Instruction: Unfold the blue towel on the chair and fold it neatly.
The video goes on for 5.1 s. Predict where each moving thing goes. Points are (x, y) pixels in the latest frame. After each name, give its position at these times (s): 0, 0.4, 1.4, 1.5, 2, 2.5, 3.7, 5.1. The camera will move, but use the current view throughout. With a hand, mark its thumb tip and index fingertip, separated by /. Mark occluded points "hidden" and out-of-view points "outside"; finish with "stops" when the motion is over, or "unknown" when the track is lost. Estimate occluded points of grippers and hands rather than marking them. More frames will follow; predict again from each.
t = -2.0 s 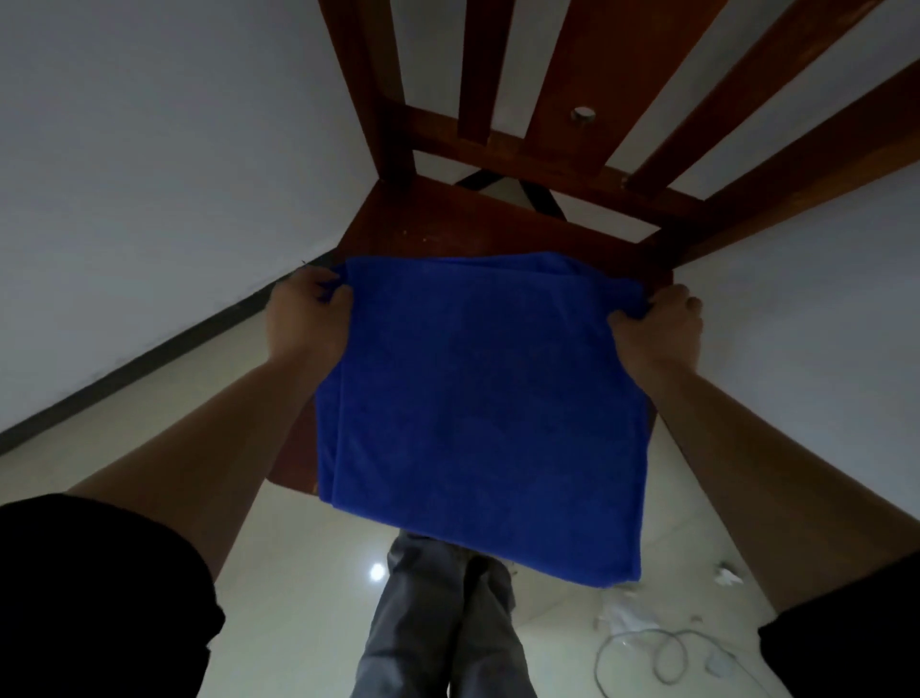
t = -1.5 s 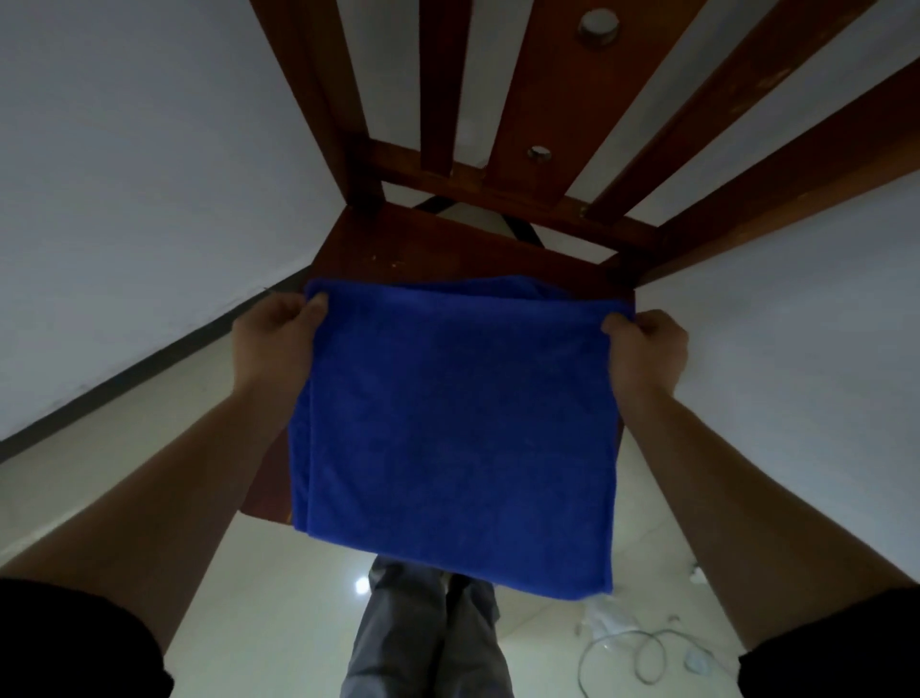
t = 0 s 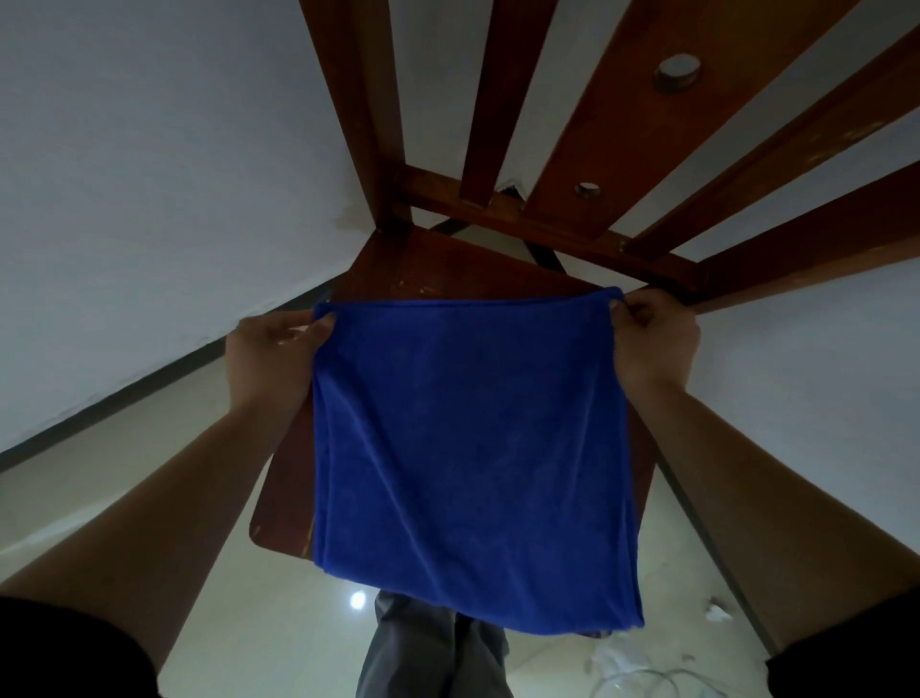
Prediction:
blue towel: (474, 458) (477, 457) (466, 431) (466, 431) (470, 439) (470, 442) (462, 451) (455, 485)
left hand: (328, 311)/(327, 307) (338, 304)/(334, 306) (324, 422)/(311, 420) (321, 469)/(311, 470) (307, 593)/(299, 588) (304, 588)/(306, 586) (282, 619)/(284, 617) (285, 667)/(278, 665)
right hand: (618, 301)/(613, 306) (623, 303)/(623, 297) (594, 405)/(598, 410) (598, 451)/(602, 456) (610, 596)/(613, 612) (608, 602)/(608, 622) (607, 588)/(602, 592) (616, 633)/(615, 628)

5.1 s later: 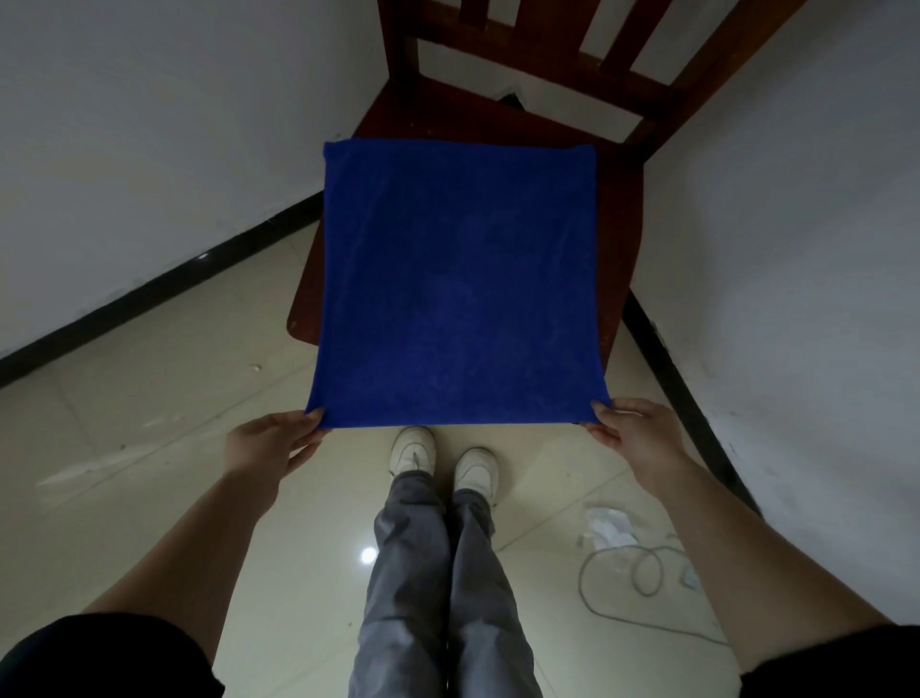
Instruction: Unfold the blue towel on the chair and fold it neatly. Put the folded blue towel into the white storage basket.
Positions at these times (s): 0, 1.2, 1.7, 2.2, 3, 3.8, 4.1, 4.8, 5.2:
blue towel: (460, 285) (458, 230) (458, 234) (457, 236) (428, 252) (383, 250) (389, 264) (375, 281) (188, 348)
left hand: (322, 415)/(315, 418) (313, 161)/(310, 165) (328, 146)/(322, 147) (346, 261)/(297, 267) (353, 268)/(348, 254) (335, 262)/(332, 278) (318, 273)/(303, 269) (318, 270)/(310, 259) outside
right hand: (594, 404)/(594, 406) (595, 193)/(596, 192) (574, 169)/(586, 180) (563, 256)/(579, 269) (480, 241)/(485, 235) (361, 258)/(359, 252) (443, 244)/(453, 240) (421, 263)/(429, 245) (288, 296)/(257, 223)

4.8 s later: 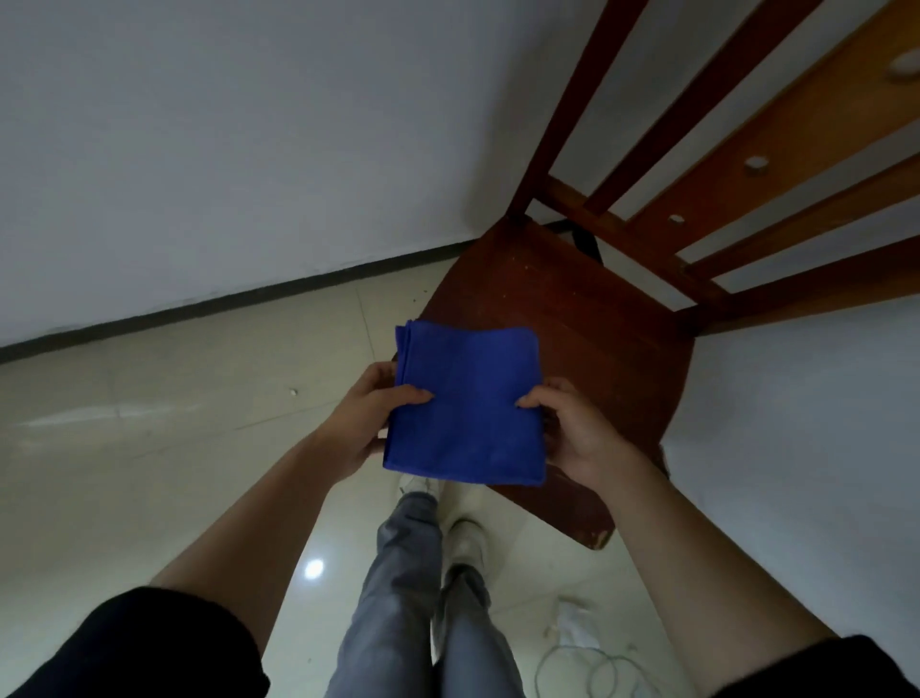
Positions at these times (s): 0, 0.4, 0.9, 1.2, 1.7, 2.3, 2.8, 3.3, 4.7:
blue towel: (467, 404) (391, 586) hidden hidden hidden hidden hidden hidden hidden
left hand: (432, 396)/(420, 374) (265, 595)/(279, 537) unknown
right hand: (513, 406)/(521, 388) (506, 540)/(491, 476) unknown

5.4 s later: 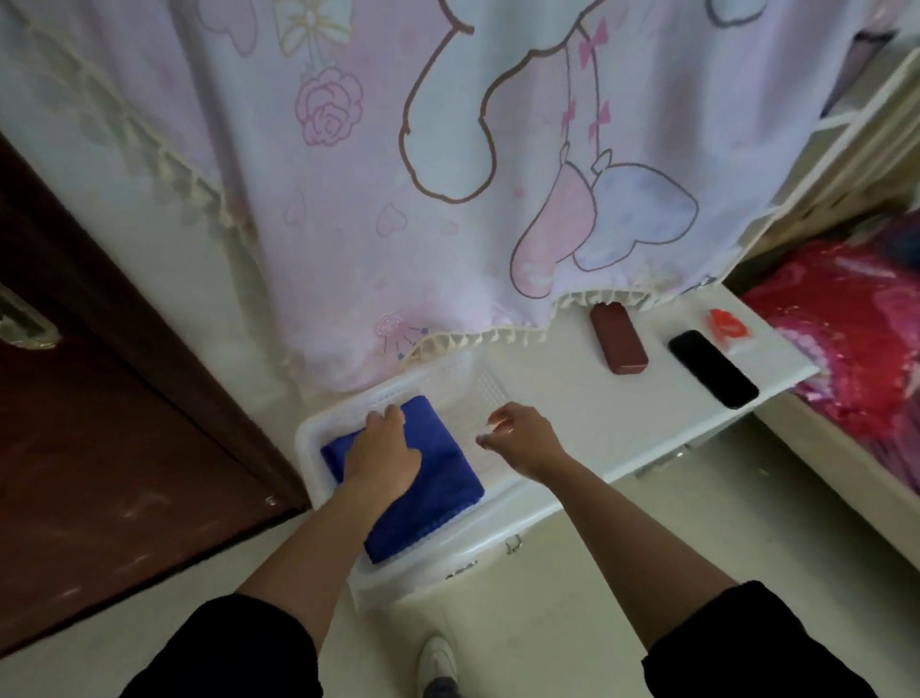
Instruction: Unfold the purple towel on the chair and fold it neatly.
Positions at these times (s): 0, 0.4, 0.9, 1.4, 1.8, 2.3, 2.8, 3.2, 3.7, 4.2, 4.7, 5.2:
left hand: (405, 444)/(399, 417) (668, 507)/(666, 487) outside unknown
right hand: (477, 439)/(490, 421) (727, 557)/(743, 520) outside unknown

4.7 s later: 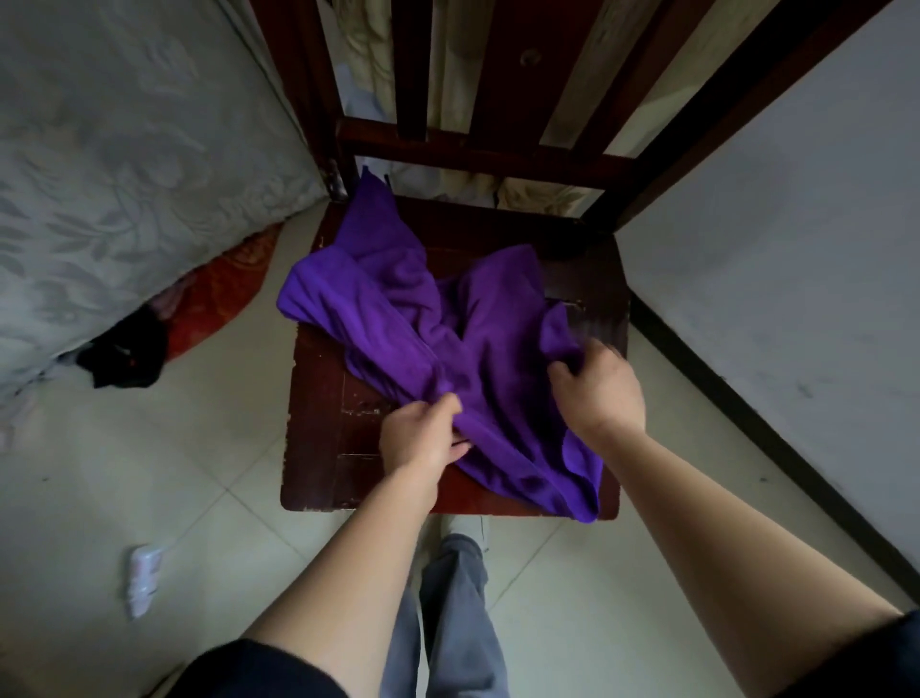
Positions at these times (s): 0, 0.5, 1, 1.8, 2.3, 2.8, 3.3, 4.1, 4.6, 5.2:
purple towel: (453, 353) (420, 395) (417, 403) (481, 383) (702, 419) (911, 316) (791, 297) (668, 11) (487, 340) (472, 387)
left hand: (457, 405)/(461, 414) (320, 445)/(309, 470) (319, 458)/(322, 470) (277, 251)/(309, 244) (249, 231)/(350, 157) (105, 49)/outside unknown
right hand: (559, 361)/(576, 360) (495, 344)/(497, 323) (441, 397)/(443, 365) (753, 331)/(747, 339) outside unknown

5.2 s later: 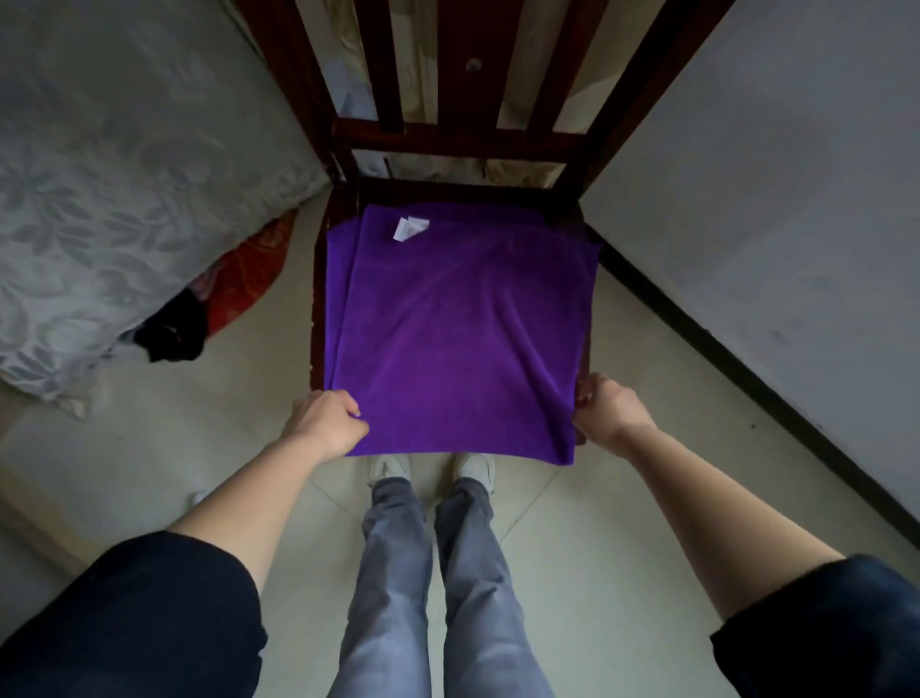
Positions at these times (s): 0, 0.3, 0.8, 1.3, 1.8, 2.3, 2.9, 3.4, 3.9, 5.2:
left hand: (363, 422)/(360, 410) (383, 294)/(378, 286) (387, 215)/(376, 219) (328, 231)/(331, 245) (345, 224)/(330, 227) (336, 228)/(330, 238) (334, 226)/(331, 231) (361, 356)/(325, 329) (343, 265)/(332, 261) (363, 266)/(345, 257)
right hand: (581, 410)/(579, 397) (577, 305)/(579, 299) (578, 253)/(595, 251) (562, 247)/(564, 249) (549, 236)/(554, 239) (566, 209)/(565, 212) (586, 206)/(594, 189) (552, 361)/(558, 361) (565, 295)/(577, 280) (563, 281)/(563, 273)

